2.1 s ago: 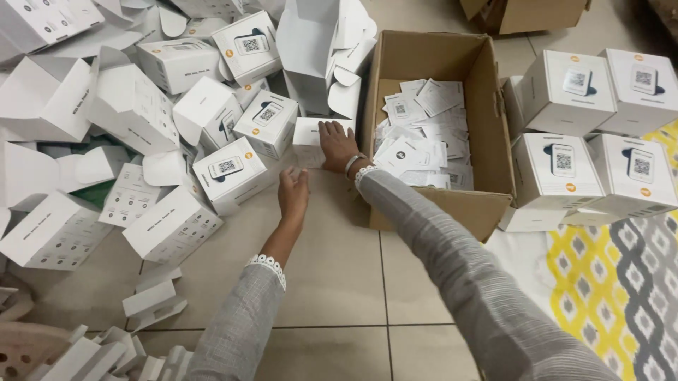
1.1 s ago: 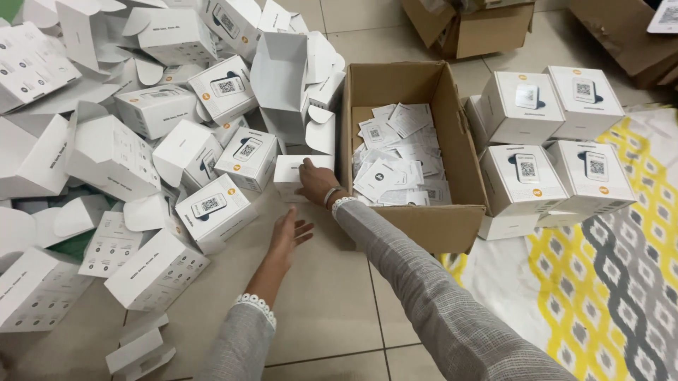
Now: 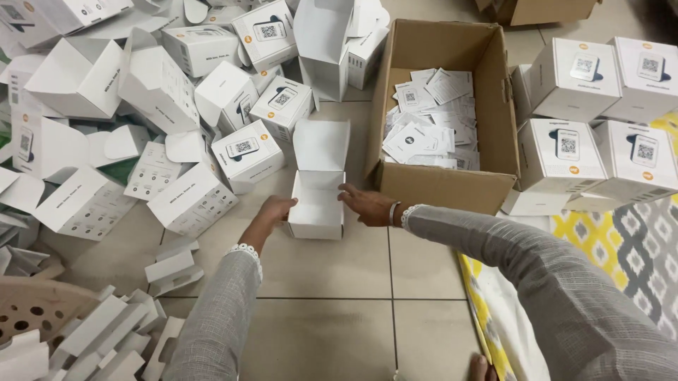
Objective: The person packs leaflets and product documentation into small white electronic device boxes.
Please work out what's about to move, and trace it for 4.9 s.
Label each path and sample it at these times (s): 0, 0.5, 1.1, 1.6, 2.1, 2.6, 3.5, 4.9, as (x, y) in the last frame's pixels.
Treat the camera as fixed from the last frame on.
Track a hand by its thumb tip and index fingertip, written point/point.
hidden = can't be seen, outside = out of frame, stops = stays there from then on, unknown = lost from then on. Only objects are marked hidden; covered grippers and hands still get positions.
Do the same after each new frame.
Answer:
bunch of white leaflets: hidden hidden hidden (432, 132) (427, 126) (432, 124) (418, 137) (395, 119)
left hand: (297, 200)/(294, 207) (391, 143)/(386, 134) (397, 140)/(394, 141) (391, 141)/(388, 143) (405, 144)/(401, 142) (396, 141)/(395, 142) (390, 137)/(390, 139) (381, 138)/(375, 132)
right hand: (360, 222)/(339, 199) (435, 130)/(438, 127) (425, 175)/(398, 134) (423, 138)/(430, 131) (429, 135)/(421, 126) (449, 113)/(446, 114) (435, 105)/(436, 104) (441, 186)/(452, 181)

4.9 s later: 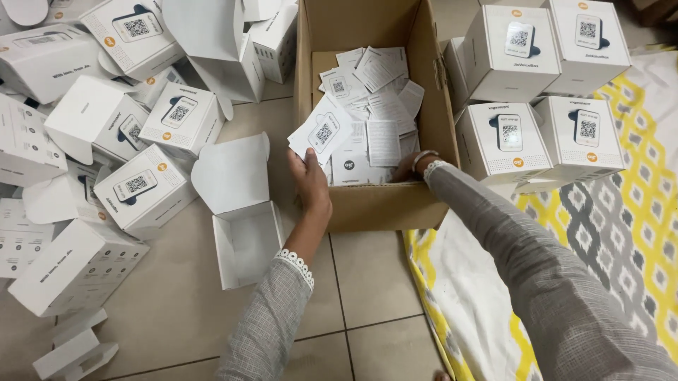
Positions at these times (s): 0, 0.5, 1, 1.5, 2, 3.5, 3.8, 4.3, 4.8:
bunch of white leaflets: (321, 129) (326, 134) (333, 143) (210, 228) (239, 243) (226, 270) (226, 270) (226, 270) hidden
small folded white cardboard insert: (80, 346) (80, 346) (80, 346) (80, 346) (80, 346) (122, 261) (177, 219) (230, 226) (242, 228)
left hand: (310, 150)/(304, 142) (312, 152)/(308, 144) (313, 154)/(310, 144) (193, 204)/(192, 189) (234, 211)/(238, 201) (118, 269)/(110, 256) (175, 227)/(166, 220) (230, 242)/(218, 222) (225, 246)/(216, 223)
right hand: (392, 183)/(404, 174) (371, 191)/(379, 189) (366, 160)/(370, 155) (268, 206)/(266, 193) (244, 216)/(239, 205) (123, 272)/(137, 241) (195, 241)/(190, 211) (242, 251)/(235, 242) (258, 223)/(252, 222)

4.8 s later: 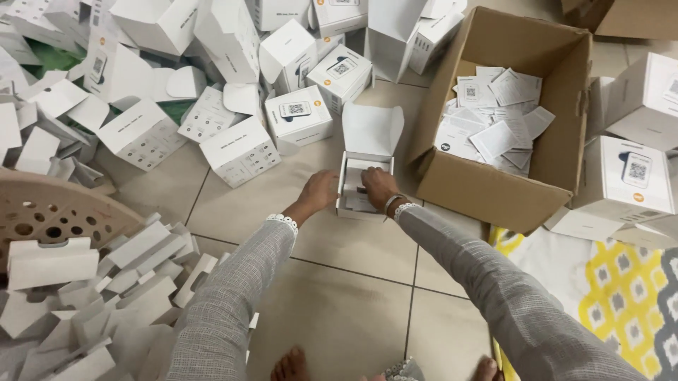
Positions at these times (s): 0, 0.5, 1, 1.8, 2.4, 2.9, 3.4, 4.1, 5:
white cardboard insert with round hole: hidden hidden (35, 178) (36, 163) (311, 126) (372, 170) (363, 171) (359, 183) (362, 185)
left hand: (337, 196)/(337, 176) (181, 171)/(180, 163) (107, 204)/(93, 188) (93, 143)/(63, 127) (290, 110)/(292, 102) (344, 117)/(346, 122) (348, 144)/(344, 143) (350, 153)/(347, 152) (347, 147)/(341, 144)
right hand: (371, 186)/(366, 183) (252, 189)/(244, 178) (188, 202)/(180, 189) (212, 179)/(205, 166) (354, 89)/(346, 110) (375, 141)/(372, 151) (375, 146)/(373, 139) (376, 158)/(372, 157) (356, 203)/(358, 162)

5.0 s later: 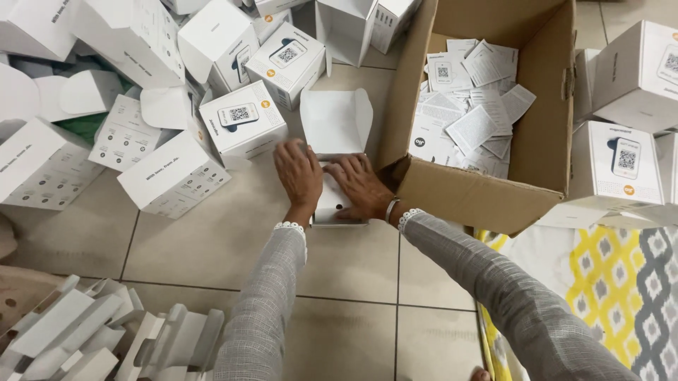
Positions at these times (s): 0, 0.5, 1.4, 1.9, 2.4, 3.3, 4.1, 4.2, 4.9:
white device box: (338, 188) (343, 195) (342, 200) (352, 211) (352, 205) (361, 214) (347, 201) (343, 198) (345, 190)
white cardboard insert with round hole: (335, 195) (341, 200) (339, 203) (351, 218) (351, 218) hidden hidden hidden hidden
left hand: (312, 147)/(304, 144) (290, 137)/(311, 146) (283, 135)/(311, 143) (293, 143)/(315, 152) (302, 146)/(314, 154) (324, 169)/(324, 162) (319, 180)/(322, 192) (312, 164)/(315, 177) (297, 165)/(300, 171)
right hand: (330, 215)/(327, 166) (346, 206)/(323, 187) (334, 238)/(336, 229) (391, 187)/(381, 169) (389, 184)/(378, 170) (379, 149)/(379, 179) (356, 179)/(361, 184) (362, 184)/(359, 161) (360, 135)/(360, 146)

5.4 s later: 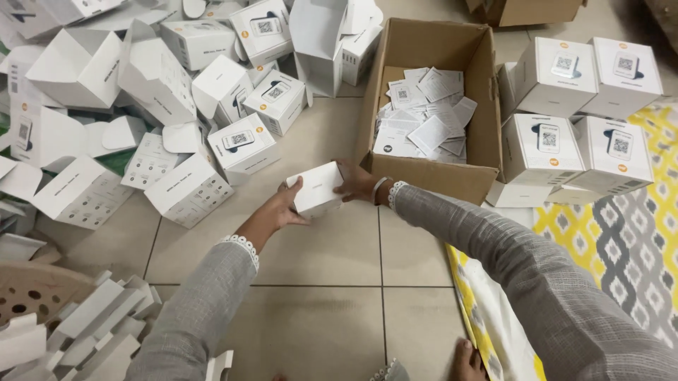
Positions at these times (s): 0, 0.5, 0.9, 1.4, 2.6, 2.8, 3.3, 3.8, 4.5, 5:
white device box: (317, 189) (394, 69) (666, 144) (618, 161) hidden hidden hidden hidden (641, 160) (641, 160)
white device box: (189, 190) (189, 190) (189, 190) (189, 190) (189, 190) (212, 206) (280, 219) (307, 225) (292, 204) (292, 204)
left hand: (301, 186)/(298, 184) (381, 87)/(357, 74) (597, 180)/(584, 141) (576, 198)/(564, 176) (230, 156)/(199, 148) (242, 219)/(205, 174) (279, 186)/(276, 182) (309, 192)/(312, 194) (352, 124)/(353, 116) (393, 141)/(389, 136)
right hand: (332, 192)/(332, 163) (426, 75)/(431, 80) outside (674, 170)/(673, 194) (295, 189)/(292, 180) (278, 212)/(277, 188) (303, 210)/(300, 183) (312, 210)/(315, 193) (367, 162)/(365, 166) (399, 157)/(408, 132)

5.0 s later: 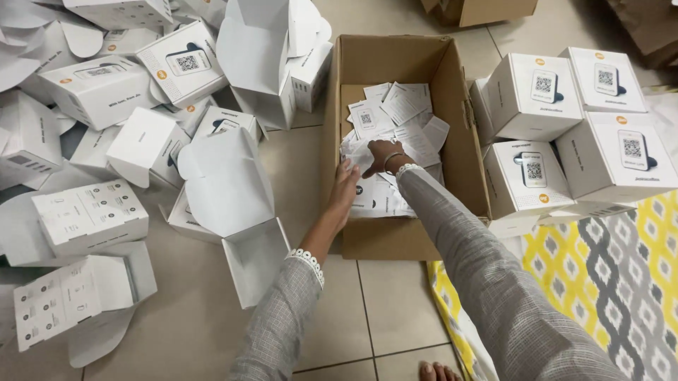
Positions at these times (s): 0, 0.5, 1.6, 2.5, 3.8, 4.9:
bunch of white leaflets: (358, 157) (365, 154) (332, 143) (339, 164) (333, 143) (231, 234)
left hand: (356, 167)/(350, 159) (349, 164)/(345, 153) (307, 146)/(315, 142) (325, 171)/(324, 171) (301, 162)/(305, 161) (219, 237)/(211, 233)
right hand: (364, 179)/(371, 149) (365, 153)/(374, 139) (360, 138)/(349, 131) (343, 140)/(358, 118) (378, 115)/(378, 119) (345, 160)/(350, 156)

